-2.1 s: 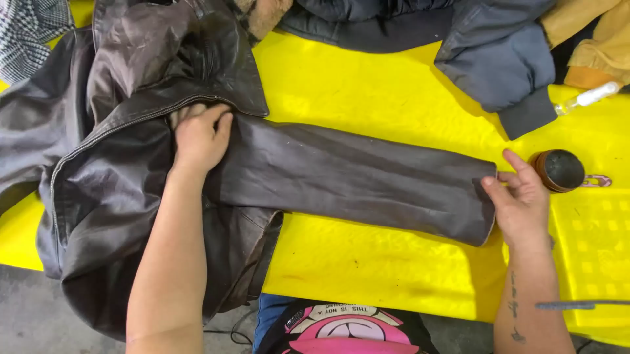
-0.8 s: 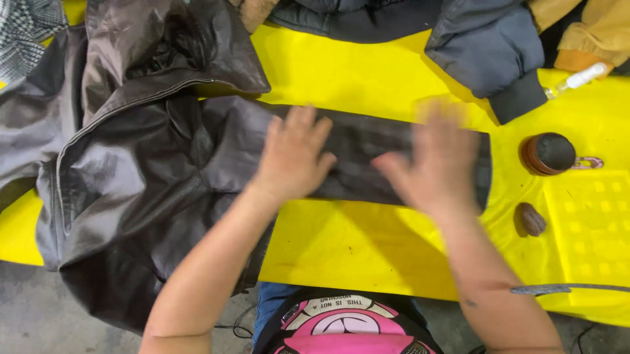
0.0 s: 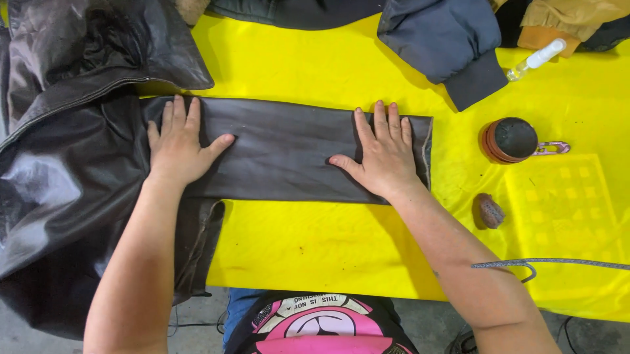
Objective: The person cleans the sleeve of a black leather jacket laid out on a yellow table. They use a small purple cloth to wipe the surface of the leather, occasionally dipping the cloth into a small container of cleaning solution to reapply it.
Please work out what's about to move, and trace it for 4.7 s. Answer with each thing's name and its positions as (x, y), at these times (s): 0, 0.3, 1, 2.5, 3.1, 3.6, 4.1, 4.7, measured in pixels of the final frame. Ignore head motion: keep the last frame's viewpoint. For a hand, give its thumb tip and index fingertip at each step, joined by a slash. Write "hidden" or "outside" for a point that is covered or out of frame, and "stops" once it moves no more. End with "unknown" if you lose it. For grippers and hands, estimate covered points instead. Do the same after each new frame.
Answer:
black leather jacket: (113, 152) (118, 150) (77, 158) (84, 145) (84, 145) (83, 146) (81, 145) (100, 145)
small purple cloth: (489, 211) (489, 211) (489, 211) (519, 128) (507, 128) (504, 128) (500, 131) (499, 129)
left hand: (232, 133)/(195, 100) (224, 130)/(184, 101) (188, 118)/(157, 94) (305, 217)/(306, 158) (312, 195)/(317, 157) (271, 142)/(290, 130) (370, 197)/(400, 176) (424, 207)/(447, 177)
right hand: (330, 154)/(358, 110) (329, 154)/(356, 110) (354, 152)/(389, 110) (506, 128)/(520, 125) (508, 133)/(500, 129) (506, 135)/(495, 133) stops

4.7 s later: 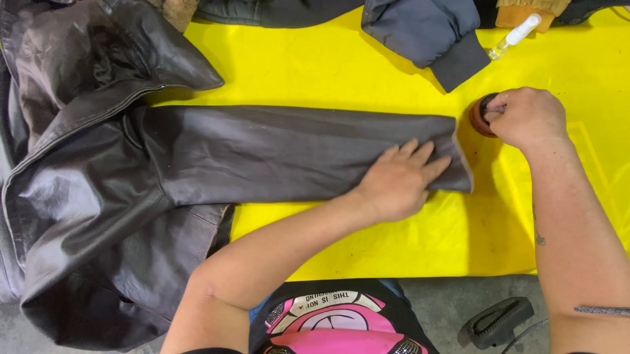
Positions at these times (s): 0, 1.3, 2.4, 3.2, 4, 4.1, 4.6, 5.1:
small purple cloth: (494, 109) (274, 126) (281, 133) (269, 133) (274, 140) (271, 131) (280, 144) (272, 138)
left hand: (432, 190)/(450, 159) (263, 167)/(264, 147) (257, 158)/(252, 133) (259, 161)/(244, 126) (261, 163)/(237, 121) (262, 163)/(238, 122) (262, 162)/(238, 122) (255, 159)/(240, 124)
right hand: (499, 115)/(487, 113) (275, 121)/(268, 117) (281, 142)/(271, 137) (265, 138)/(256, 134) (275, 148)/(268, 141) (263, 139)/(256, 132) (273, 150)/(275, 147) (261, 142)/(263, 139)

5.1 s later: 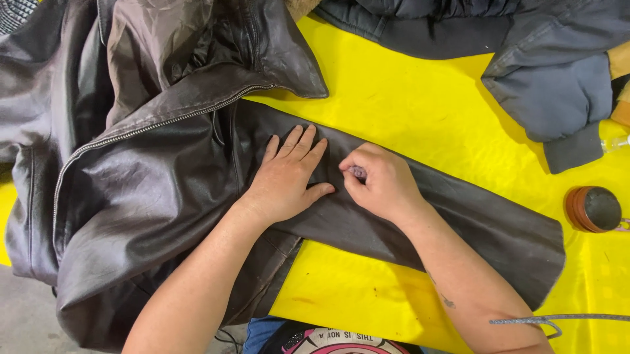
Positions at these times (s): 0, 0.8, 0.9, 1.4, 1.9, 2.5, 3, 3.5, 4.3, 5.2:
small purple cloth: (356, 172) (363, 160) (364, 159) (362, 170) (365, 167) (351, 162) (354, 161) (357, 166) (352, 168) (364, 175)
left hand: (331, 189)/(322, 145) (331, 190)/(331, 155) (330, 189)/(330, 156) (333, 188)/(333, 153) (332, 190)/(331, 153) (330, 190)/(326, 145) stops
right hand: (343, 173)/(344, 170) (358, 167)/(354, 159) (352, 165)/(348, 156) (359, 176)/(354, 169) (355, 173)/(349, 167) (339, 165)/(336, 159) (340, 163)/(337, 158) (344, 166)/(341, 164) (338, 169)/(338, 166) (354, 184)/(350, 183)

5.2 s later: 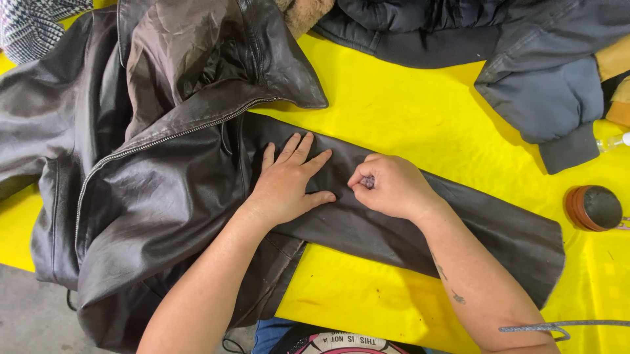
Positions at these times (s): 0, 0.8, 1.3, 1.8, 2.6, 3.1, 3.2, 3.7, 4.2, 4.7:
small purple cloth: (366, 182) (361, 175) (363, 184) (358, 178) (356, 182) (365, 182) (368, 169) (364, 181) (360, 179) (361, 176)
right hand: (356, 190)/(353, 190) (346, 179)/(341, 175) (352, 190)/(350, 190) (346, 182)/(348, 183) (346, 183)/(346, 184) (356, 186)/(353, 188) (353, 175)/(350, 171) (357, 186)/(351, 181) (353, 186)/(348, 182) (350, 176)/(349, 169)

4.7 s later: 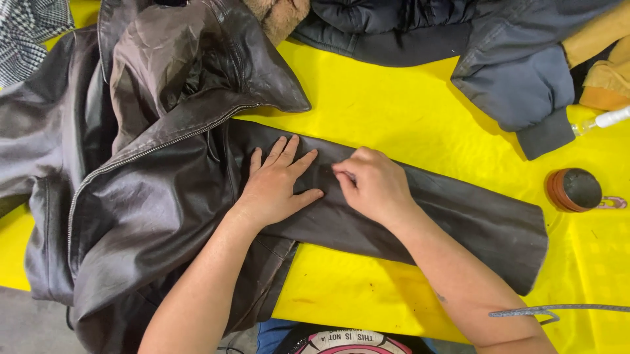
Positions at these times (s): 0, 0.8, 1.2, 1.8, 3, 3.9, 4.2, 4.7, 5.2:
black leather jacket: (185, 175) (183, 188) (229, 175) (231, 175) (240, 175) stops
small purple cloth: (348, 176) (381, 164) (469, 174) (476, 184) (338, 185) (336, 190) (359, 180) (364, 170) (369, 162)
left hand: (319, 193)/(314, 154) (258, 128)/(248, 112) (318, 135)/(312, 116) (294, 141)/(265, 109) (333, 213)/(317, 156) (329, 211)/(316, 155) (332, 212)/(320, 156) (327, 214)/(323, 196) (325, 212)/(324, 190)
right hand: (338, 177)/(337, 170) (369, 170)/(382, 158) (456, 177)/(474, 176) (462, 184)/(477, 186) (331, 192)/(326, 179) (334, 188)/(328, 190) (345, 186)/(341, 182) (348, 174)/(347, 168) (357, 166)/(354, 161)

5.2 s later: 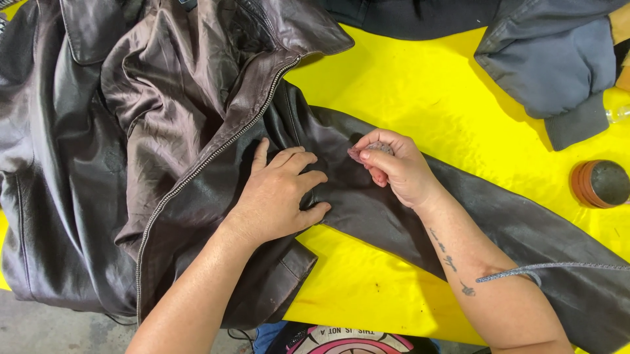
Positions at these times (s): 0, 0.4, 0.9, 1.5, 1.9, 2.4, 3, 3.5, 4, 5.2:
small purple cloth: (372, 150) (373, 149) (370, 150) (364, 160) (335, 178) (343, 169) (340, 169) (356, 152) (431, 134) (607, 172)
left hand: (322, 206)/(322, 182) (317, 207)/(318, 190) (317, 207)/(318, 190) (322, 199)/(323, 161) (321, 201)/(317, 158) (323, 200)/(314, 144) (323, 203)/(314, 144) (324, 202)/(314, 143) (326, 201)/(315, 143) (554, 217)/(564, 182)
right hand: (359, 154)/(356, 148) (362, 151)/(357, 145) (357, 153)/(354, 147) (347, 165)/(345, 154) (327, 181)/(325, 177) (330, 175)/(327, 169) (328, 173)/(327, 167) (335, 156)/(334, 149) (404, 127)/(410, 116) (588, 165)/(598, 166)

